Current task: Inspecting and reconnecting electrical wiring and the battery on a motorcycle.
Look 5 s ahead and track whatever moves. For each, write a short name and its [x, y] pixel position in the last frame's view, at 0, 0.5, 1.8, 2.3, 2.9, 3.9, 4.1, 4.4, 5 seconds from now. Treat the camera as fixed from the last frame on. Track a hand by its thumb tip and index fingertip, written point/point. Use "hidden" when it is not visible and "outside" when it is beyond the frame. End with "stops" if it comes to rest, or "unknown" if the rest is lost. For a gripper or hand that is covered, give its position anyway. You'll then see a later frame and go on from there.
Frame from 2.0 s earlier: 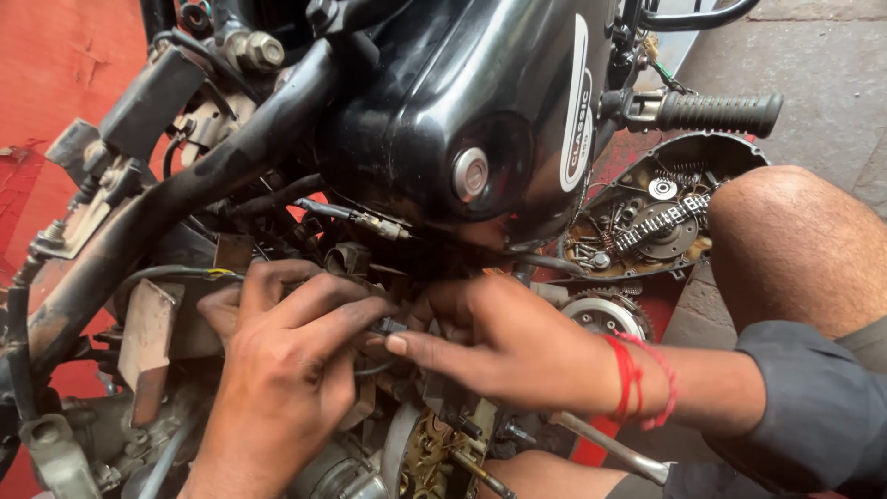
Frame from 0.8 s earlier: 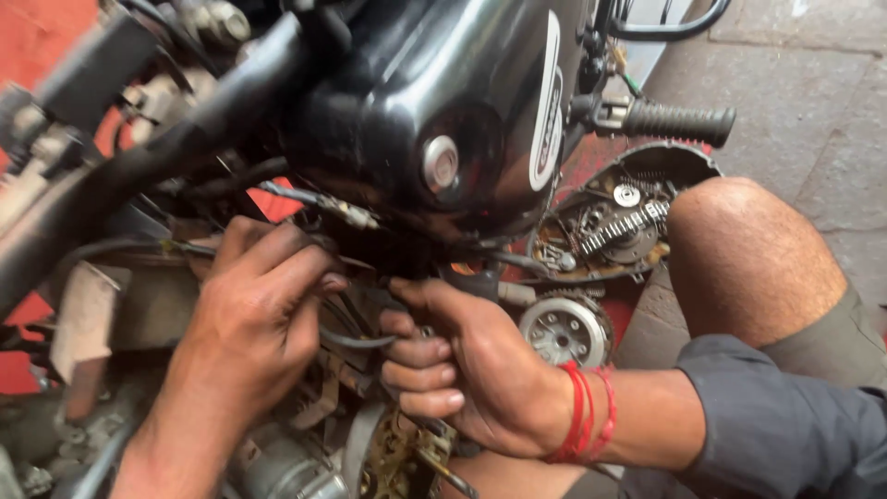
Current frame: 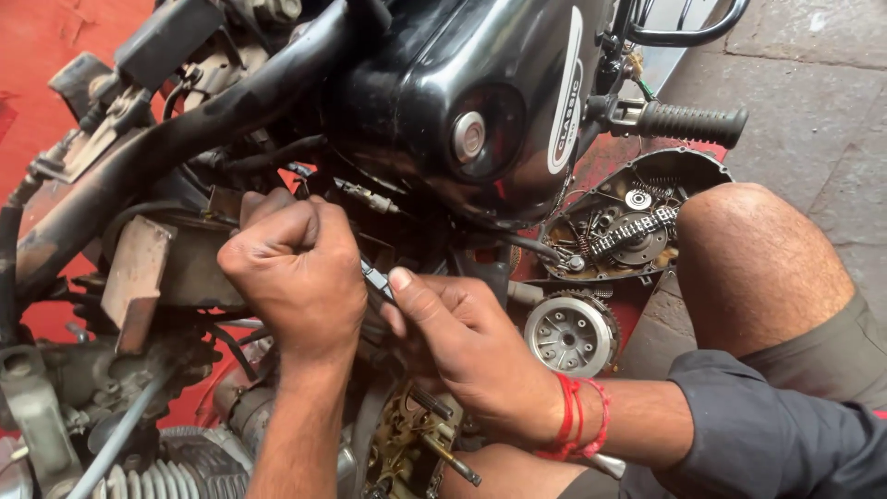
grey wiring connector with cable: [377, 280] [341, 335] [285, 362] [290, 356] [299, 356] [290, 367] [300, 369] [295, 376] [292, 383]
left hand: [321, 205]/[316, 260] [371, 347]/[307, 321] [276, 357]/[273, 350] [300, 362]/[278, 356] [299, 362]/[275, 358] [277, 385]/[269, 374] [285, 392]/[272, 372] [274, 386]/[268, 369] [268, 386]/[253, 379]
right hand: [403, 280]/[408, 336] [380, 348]/[368, 374] [312, 356]/[264, 332] [298, 355]/[285, 350] [317, 359]/[298, 346] [295, 381]/[285, 397] [305, 379]/[308, 400] [308, 373]/[335, 410] [298, 403]/[338, 412]

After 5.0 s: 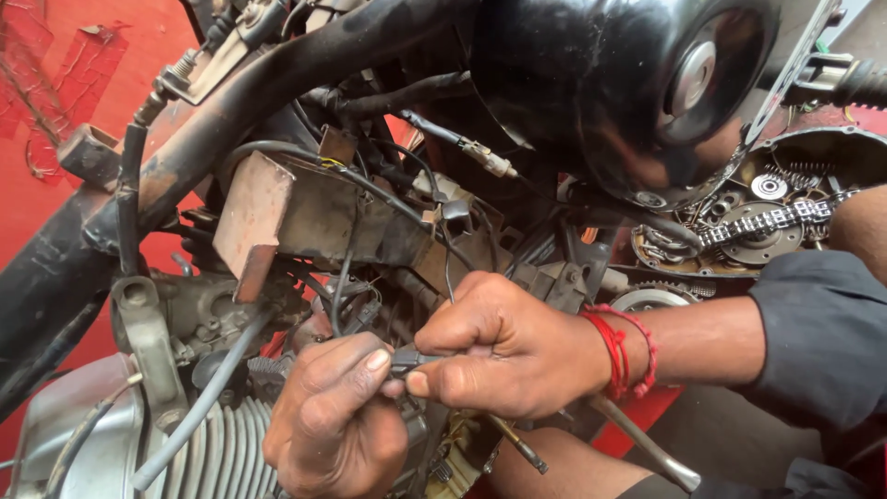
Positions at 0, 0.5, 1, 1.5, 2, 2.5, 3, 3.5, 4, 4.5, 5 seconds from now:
grey wiring connector with cable: [406, 360] [421, 407] [424, 369] [407, 371] [394, 372] [444, 336] hidden hidden hidden hidden hidden
red motorcycle battery: [860, 469] [860, 469] [860, 469] [860, 469] [860, 469] [860, 469] outside outside outside outside outside
left hand: [373, 359]/[370, 352] [410, 418]/[399, 409] [398, 392]/[393, 375] [369, 383]/[377, 359] [379, 383]/[378, 364] [466, 444]/[447, 410] [771, 398]/[777, 410] [789, 373]/[792, 386] [802, 371]/[810, 430] [816, 375]/[820, 433] [691, 392]/[691, 378]
right hand: [419, 385]/[456, 398] [426, 456]/[436, 417] [423, 396]/[484, 385] [422, 387]/[474, 393] [427, 380]/[409, 392] [713, 406]/[714, 423] outside outside outside outside outside

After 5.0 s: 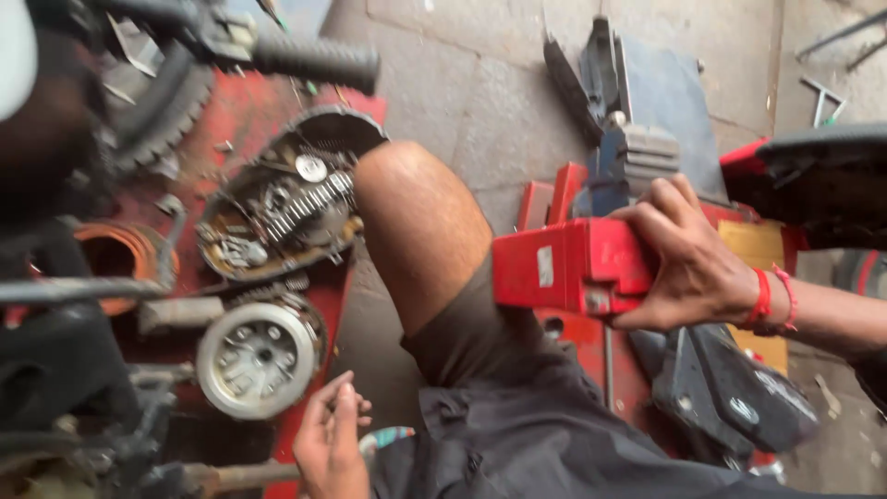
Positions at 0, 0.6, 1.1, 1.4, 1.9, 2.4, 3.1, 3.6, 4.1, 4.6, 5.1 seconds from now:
red motorcycle battery: [571, 266] [492, 174] hidden hidden hidden hidden hidden hidden hidden hidden hidden
left hand: [351, 393]/[354, 377] [380, 402]/[352, 394] [383, 410]/[337, 394] [370, 399]/[351, 385] unknown
right hand: [612, 317]/[608, 223] [505, 205]/[513, 158] [494, 188]/[483, 164] [511, 183]/[500, 162] [468, 134]/[453, 113] [481, 119]/[468, 103] unknown

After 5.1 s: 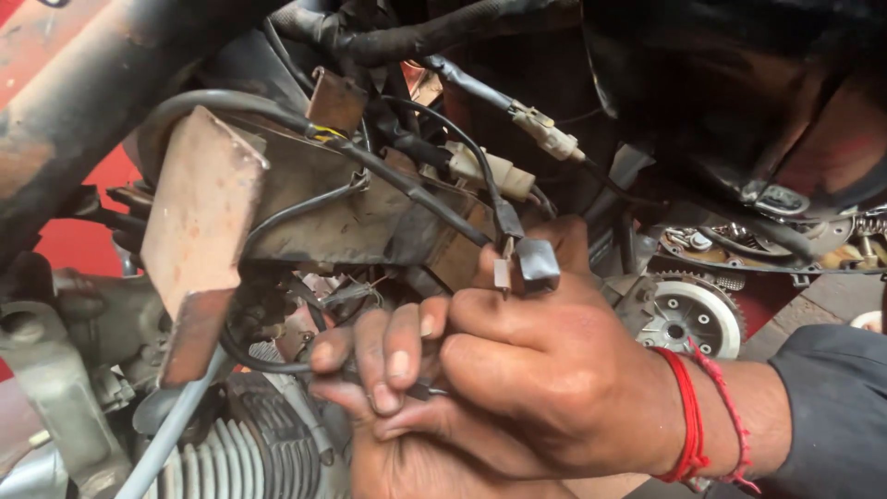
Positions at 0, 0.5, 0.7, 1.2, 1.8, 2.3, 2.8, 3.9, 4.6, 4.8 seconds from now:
grey wiring connector with cable: [374, 377] hidden hidden hidden [409, 402] [423, 385] [426, 404] [414, 397] [426, 402] [429, 414]
left hand: [306, 391]/[337, 372] [368, 364]/[351, 384] [392, 358]/[362, 377] [377, 391]/[351, 404] [355, 432]/[391, 378] [388, 422]/[377, 378] [384, 405]/[325, 364] [417, 396]/[367, 368] [406, 417]/[382, 377] [422, 412]/[397, 386]
right hand: [408, 415]/[471, 389] [407, 418]/[470, 402] [433, 380]/[508, 410] [446, 388]/[532, 415] [469, 412]/[452, 355] [478, 403]/[423, 353] [481, 454]/[462, 391] [467, 417]/[415, 359] [474, 407]/[431, 377] [462, 426]/[437, 385]

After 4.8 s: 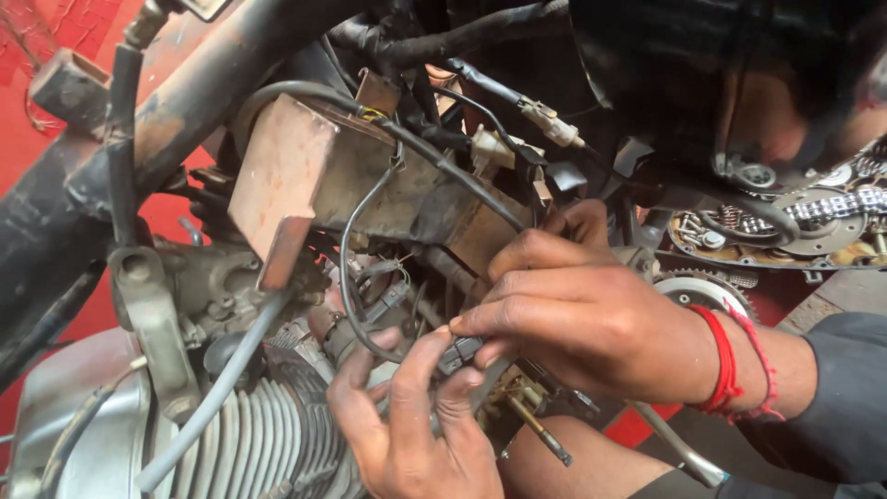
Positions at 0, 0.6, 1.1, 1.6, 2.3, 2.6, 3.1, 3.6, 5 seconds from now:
grey wiring connector with cable: [460, 353] [418, 339] [371, 389] [508, 294] [516, 298] [529, 283] [541, 287] [546, 301] [528, 311]
left hand: [455, 351]/[433, 327] [425, 339]/[411, 329] [445, 379]/[435, 341] [509, 323]/[471, 244] [532, 318]/[507, 288] [552, 299]/[538, 248] [554, 297]/[573, 259] [553, 310]/[572, 290] [540, 318]/[540, 285]
right hand: [488, 358]/[467, 318] [474, 348]/[441, 314] [671, 403]/[654, 402] [697, 403]/[647, 386] [574, 317]/[502, 277] [588, 280]/[521, 271] [597, 276]/[532, 278] [618, 300]/[540, 297] [620, 369]/[564, 340]

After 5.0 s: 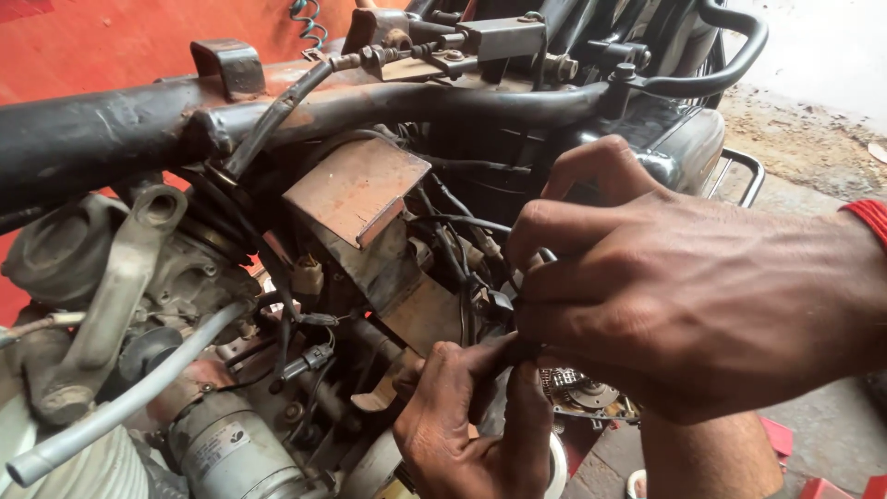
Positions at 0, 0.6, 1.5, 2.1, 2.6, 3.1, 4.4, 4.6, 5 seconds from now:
grey wiring connector with cable: [518, 347] [512, 342] [503, 336] [506, 319] hidden hidden [511, 277] [512, 205] [447, 321]
left hand: [528, 353]/[517, 336] [519, 365]/[503, 378] [521, 356]/[495, 350] [509, 352]/[498, 323] [496, 343]/[489, 353] [476, 344]/[468, 333] [476, 373]/[471, 335] [483, 360]/[457, 316] [482, 343]/[483, 320]
right hand: [603, 380]/[553, 366] [555, 415]/[565, 362] [554, 392]/[534, 353] [538, 359]/[535, 328] [521, 343]/[486, 300] [521, 365]/[491, 333] [555, 330]/[513, 293] [562, 306]/[501, 265] [458, 374]/[465, 264]

